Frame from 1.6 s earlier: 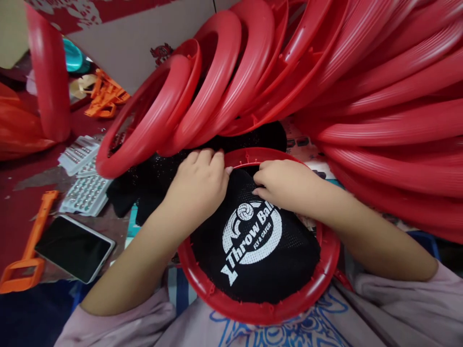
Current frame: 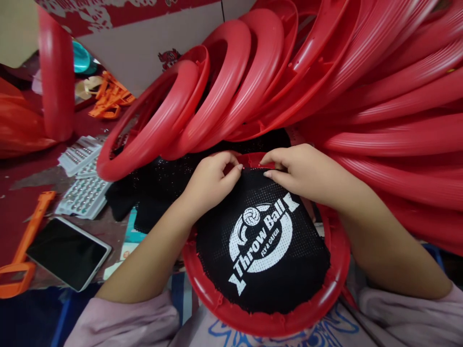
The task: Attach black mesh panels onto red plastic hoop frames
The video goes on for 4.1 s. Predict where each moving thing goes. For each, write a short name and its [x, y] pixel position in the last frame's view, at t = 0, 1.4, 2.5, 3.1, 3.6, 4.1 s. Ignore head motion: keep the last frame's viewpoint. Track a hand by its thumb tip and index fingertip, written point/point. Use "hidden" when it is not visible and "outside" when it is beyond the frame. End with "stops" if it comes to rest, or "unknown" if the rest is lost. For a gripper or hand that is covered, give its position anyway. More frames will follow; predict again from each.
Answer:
left hand: [240, 166]/[239, 171] [245, 179]/[254, 166] [240, 168]/[240, 159] [243, 172]/[246, 173] [239, 164]/[238, 170] [238, 160]/[239, 165]
right hand: [267, 173]/[260, 172] [264, 161]/[265, 166] [273, 185]/[275, 189] [279, 175]/[265, 180] [274, 171]/[257, 171] [270, 169]/[256, 170]

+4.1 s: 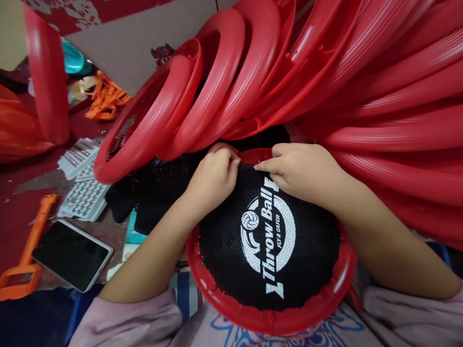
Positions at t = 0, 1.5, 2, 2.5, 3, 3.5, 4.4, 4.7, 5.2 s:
left hand: [236, 160]/[237, 165] [245, 176]/[247, 168] [244, 174]/[242, 178] [241, 165]/[237, 172] [240, 163]/[237, 168] [240, 164]/[239, 165] [249, 177]/[256, 165] stops
right hand: [269, 169]/[256, 170] [268, 182]/[275, 187] [270, 180]/[262, 186] [264, 173]/[252, 173] [270, 169]/[256, 169] [271, 164]/[268, 169] [269, 158]/[267, 162] [271, 158]/[270, 164] [274, 160]/[271, 166]

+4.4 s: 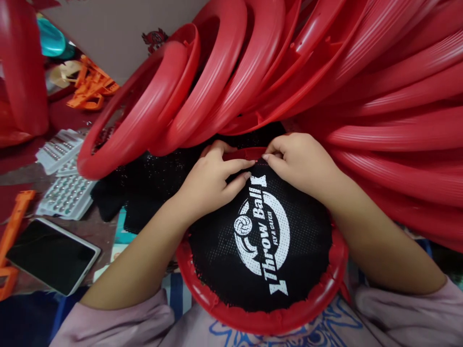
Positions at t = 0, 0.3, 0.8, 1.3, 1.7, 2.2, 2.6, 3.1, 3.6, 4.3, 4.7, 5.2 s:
red plastic hoop frame with pegs: [261, 242] [263, 242] [263, 243] [265, 244] [258, 242] [262, 235] [267, 237] [267, 235] [267, 239] stops
left hand: [247, 175]/[254, 163] [248, 175]/[254, 162] [249, 176]/[255, 164] [249, 177]/[257, 164] [241, 177]/[244, 161] [228, 174]/[217, 154] [253, 169]/[254, 160] [256, 167]/[256, 161] [249, 159]/[244, 165] stops
right hand: [268, 156]/[265, 160] [269, 156]/[269, 162] [273, 158]/[270, 164] [277, 161]/[274, 167] [294, 168]/[294, 175] [274, 170]/[273, 167] [270, 167]/[269, 169] [270, 167]/[270, 171] [270, 165]/[259, 167] [280, 161]/[270, 156] [287, 153]/[275, 143] [283, 157]/[272, 146]

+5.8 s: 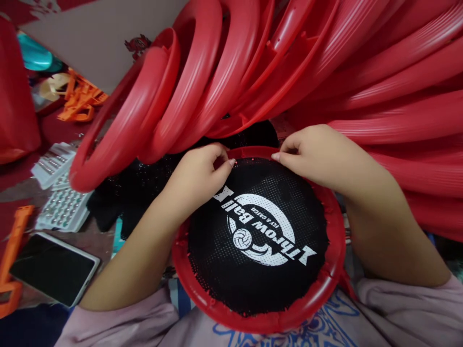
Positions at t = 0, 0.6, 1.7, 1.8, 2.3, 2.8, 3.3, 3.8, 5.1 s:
left hand: [233, 162]/[228, 170] [229, 165]/[238, 158] [232, 166]/[240, 159] [233, 167]/[241, 160] [233, 165]/[240, 159] [232, 165]/[241, 158] [232, 165]/[241, 158] [186, 244]/[174, 264] unknown
right hand: [275, 154]/[279, 163] [273, 157]/[273, 164] [281, 163]/[281, 170] [283, 164]/[282, 170] [280, 164]/[281, 171] [279, 157]/[280, 165] [277, 157]/[277, 162] [269, 164]/[265, 161] unknown

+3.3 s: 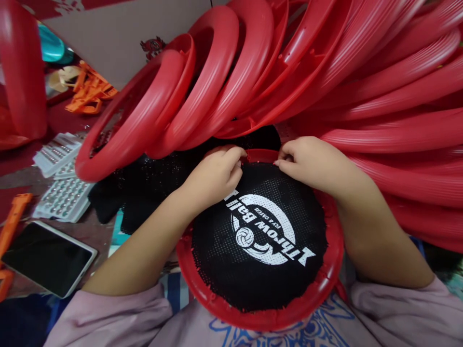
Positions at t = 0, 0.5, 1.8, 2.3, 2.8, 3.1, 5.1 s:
red ribbed plastic hoop cover: [130, 116] [130, 116] hidden hidden outside hidden hidden
left hand: [238, 164]/[246, 158] [193, 234]/[179, 253] unknown
right hand: [281, 159]/[280, 164] [273, 165]/[268, 163] unknown

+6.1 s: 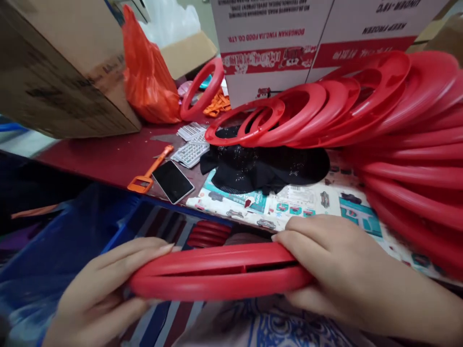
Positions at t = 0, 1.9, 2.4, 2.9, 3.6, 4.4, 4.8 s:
red plastic hoop frame with pegs: [221, 281] [231, 258] [245, 263] [256, 259] [263, 242] [243, 243] [243, 242]
black Throw Ball mesh panel: hidden [237, 231] [255, 236] [260, 233] hidden hidden hidden
red ribbed plastic hoop cover: [221, 258] [232, 242] [245, 249] [257, 246] [264, 234] [244, 233] [243, 232]
right hand: [284, 269]/[281, 255] [271, 262]/[269, 248] [267, 263]/[266, 247] [267, 260]/[266, 244] [265, 248]/[268, 240] [246, 260]/[265, 254] [258, 253]/[265, 233]

